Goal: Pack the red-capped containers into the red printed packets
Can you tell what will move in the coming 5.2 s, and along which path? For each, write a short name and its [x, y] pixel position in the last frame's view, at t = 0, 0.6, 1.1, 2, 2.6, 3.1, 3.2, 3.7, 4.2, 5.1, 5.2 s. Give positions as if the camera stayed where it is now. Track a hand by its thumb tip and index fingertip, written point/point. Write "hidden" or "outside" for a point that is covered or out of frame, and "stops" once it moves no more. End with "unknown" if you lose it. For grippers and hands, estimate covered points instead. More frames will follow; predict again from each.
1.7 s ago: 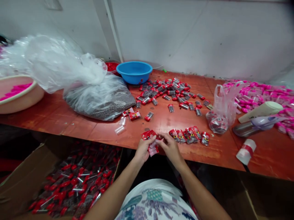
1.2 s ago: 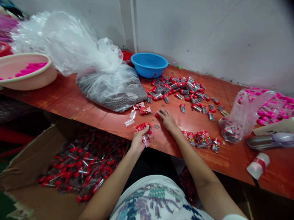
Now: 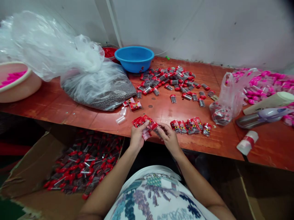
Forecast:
bunch of red printed packets: [143, 124] [147, 124] [149, 123] [152, 124] [155, 126] [154, 127] [155, 128] [145, 121] [139, 115] stops
red-capped container: [159, 130] [160, 130] [163, 130] [167, 131] [168, 129] [185, 123] hidden hidden hidden hidden hidden
red-capped container: [173, 98] [173, 98] [173, 98] [173, 98] [173, 98] [173, 98] [173, 98] [173, 98] [171, 96] [152, 119] [152, 120]
left hand: [149, 122]/[147, 121] [157, 127]/[154, 125] [159, 128]/[155, 126] [162, 130]/[159, 128] [165, 130]/[162, 130] [161, 122]/[161, 124] [160, 122]/[161, 123] [150, 117]/[150, 117] [144, 110]/[144, 113] [145, 113]/[144, 115] [146, 113]/[144, 115]
right hand: [159, 129]/[157, 125] [160, 130]/[159, 127] [160, 133]/[159, 124] [162, 135]/[164, 127] [164, 135]/[167, 127] [178, 126]/[180, 120] [167, 127]/[167, 119] [152, 119]/[149, 109] [165, 99]/[166, 96] [154, 122]/[152, 116] [155, 121]/[154, 117]

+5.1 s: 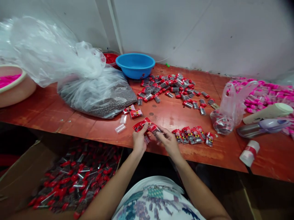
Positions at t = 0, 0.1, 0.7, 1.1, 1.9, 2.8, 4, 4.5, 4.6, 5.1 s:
bunch of red printed packets: [142, 127] [142, 128] [149, 129] [152, 130] [147, 133] [130, 121] [138, 130] [142, 132] [141, 132] [141, 129]
red-capped container: [155, 129] [155, 130] [163, 133] [162, 134] [172, 131] [169, 130] stops
red-capped container: [157, 99] [157, 99] [157, 99] [157, 99] [157, 99] [157, 99] [157, 128] [156, 132] [153, 135] [156, 133]
left hand: [148, 123]/[147, 125] [150, 124]/[147, 125] [159, 132]/[156, 131] [162, 135]/[158, 130] [153, 129]/[151, 126] [136, 118]/[133, 118] [141, 125]/[140, 125] [145, 126]/[144, 126] [145, 126]/[144, 126] [153, 131]/[148, 129]
right hand: [158, 133]/[156, 126] [159, 133]/[157, 127] [163, 138]/[164, 131] [165, 138]/[165, 131] [166, 138]/[167, 131] [149, 106]/[148, 105] [157, 132]/[156, 123] [157, 138]/[156, 128] [155, 139]/[154, 129] [157, 140]/[156, 130]

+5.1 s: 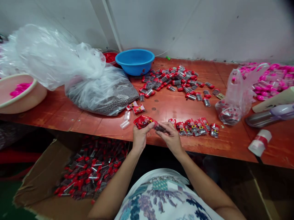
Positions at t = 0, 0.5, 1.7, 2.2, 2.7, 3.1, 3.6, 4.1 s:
bunch of red printed packets: [143, 122] [147, 122] [151, 125] [139, 122] [138, 125] [143, 127] [150, 129] [150, 129]
red-capped container: hidden [149, 93] [149, 93] [149, 93] [152, 103] [164, 113] stops
red-capped container: hidden hidden hidden hidden hidden [161, 120] [168, 128] [163, 130]
left hand: [154, 124]/[150, 122] [158, 128]/[154, 123] [161, 129]/[158, 125] [144, 120]/[142, 120] [144, 122]/[142, 122] [150, 126]/[147, 125] [158, 128]/[155, 126] [156, 125]/[154, 125]
right hand: [159, 132]/[158, 123] [159, 133]/[161, 126] [164, 134]/[164, 124] [157, 102]/[153, 97] [154, 105]/[153, 104] [156, 123]/[157, 119] [163, 128]/[165, 121] [162, 134]/[163, 125]

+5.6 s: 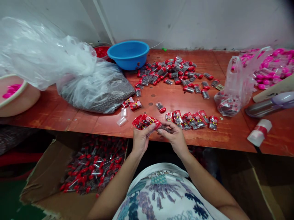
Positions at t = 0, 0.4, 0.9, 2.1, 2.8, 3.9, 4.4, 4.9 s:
bunch of red printed packets: [144, 123] [143, 124] [145, 123] [146, 122] [135, 121] [129, 122] [146, 127] [146, 129]
red-capped container: [163, 127] [162, 128] [163, 128] [160, 127] [177, 106] stops
red-capped container: [138, 92] [138, 92] [138, 92] [138, 92] [138, 92] [152, 111] [161, 125] [162, 127]
left hand: [156, 125]/[152, 121] [157, 127]/[150, 123] [157, 126]/[150, 122] [158, 126]/[155, 122] [142, 117]/[138, 115] [134, 117]/[132, 115] [150, 122]/[149, 119] [152, 123]/[151, 121]
right hand: [159, 131]/[159, 123] [160, 131]/[160, 123] [161, 132]/[160, 124] [160, 132]/[161, 119] [145, 121]/[141, 117] [147, 114]/[149, 105] [158, 129]/[159, 118] [161, 131]/[161, 120]

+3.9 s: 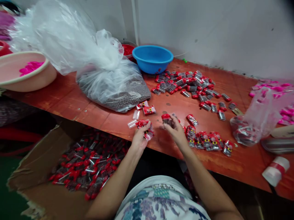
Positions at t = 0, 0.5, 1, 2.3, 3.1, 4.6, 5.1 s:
bunch of red printed packets: [145, 128] [163, 137] [163, 139] [167, 139] [167, 137] [170, 135] [170, 134]
red-capped container: [168, 120] [176, 138] [178, 141] [179, 142] [180, 144] stops
left hand: [151, 124]/[148, 121] [168, 133]/[167, 130] [169, 135]/[168, 133] [174, 138]/[170, 133] [179, 142]/[170, 130] [182, 143]/[176, 139] [182, 144]/[177, 138]
right hand: [165, 124]/[167, 114] [176, 143]/[177, 131] [180, 147]/[180, 134] [179, 147]/[179, 136] [181, 149]/[180, 140] [179, 147]/[179, 140] [183, 148]/[181, 141]

